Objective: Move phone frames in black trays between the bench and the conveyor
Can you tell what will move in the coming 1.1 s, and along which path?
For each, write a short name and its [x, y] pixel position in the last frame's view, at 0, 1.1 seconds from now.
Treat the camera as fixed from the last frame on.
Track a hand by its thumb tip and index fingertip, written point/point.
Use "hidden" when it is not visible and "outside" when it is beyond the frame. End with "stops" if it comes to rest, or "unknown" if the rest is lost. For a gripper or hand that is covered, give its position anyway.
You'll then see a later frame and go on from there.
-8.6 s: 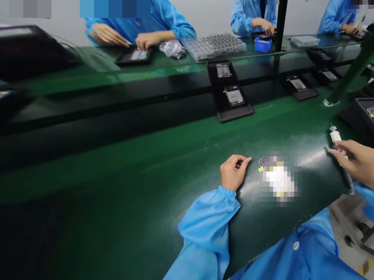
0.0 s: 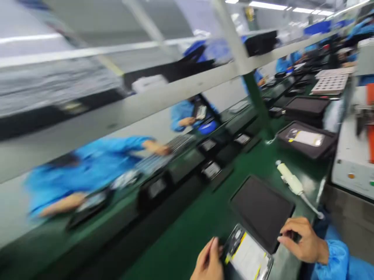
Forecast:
left hand: [211, 235]/[211, 239] [198, 270]/[203, 267]

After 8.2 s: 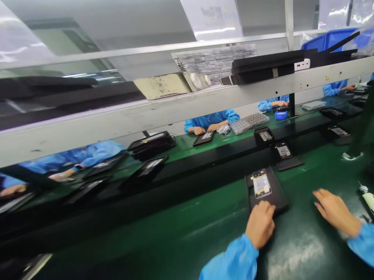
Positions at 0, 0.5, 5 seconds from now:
black tray: [266, 191] [288, 236] [322, 225]
phone frame with yellow tabs: [261, 184] [281, 222] [324, 204]
black tray: [286, 156] [290, 157] outside
phone frame with yellow tabs: [283, 151] [288, 150] outside
left hand: [267, 219]/[275, 210] outside [307, 201]/[310, 200]
right hand: [320, 202]/[313, 195] [304, 168]/[301, 165] [352, 242]/[347, 224]

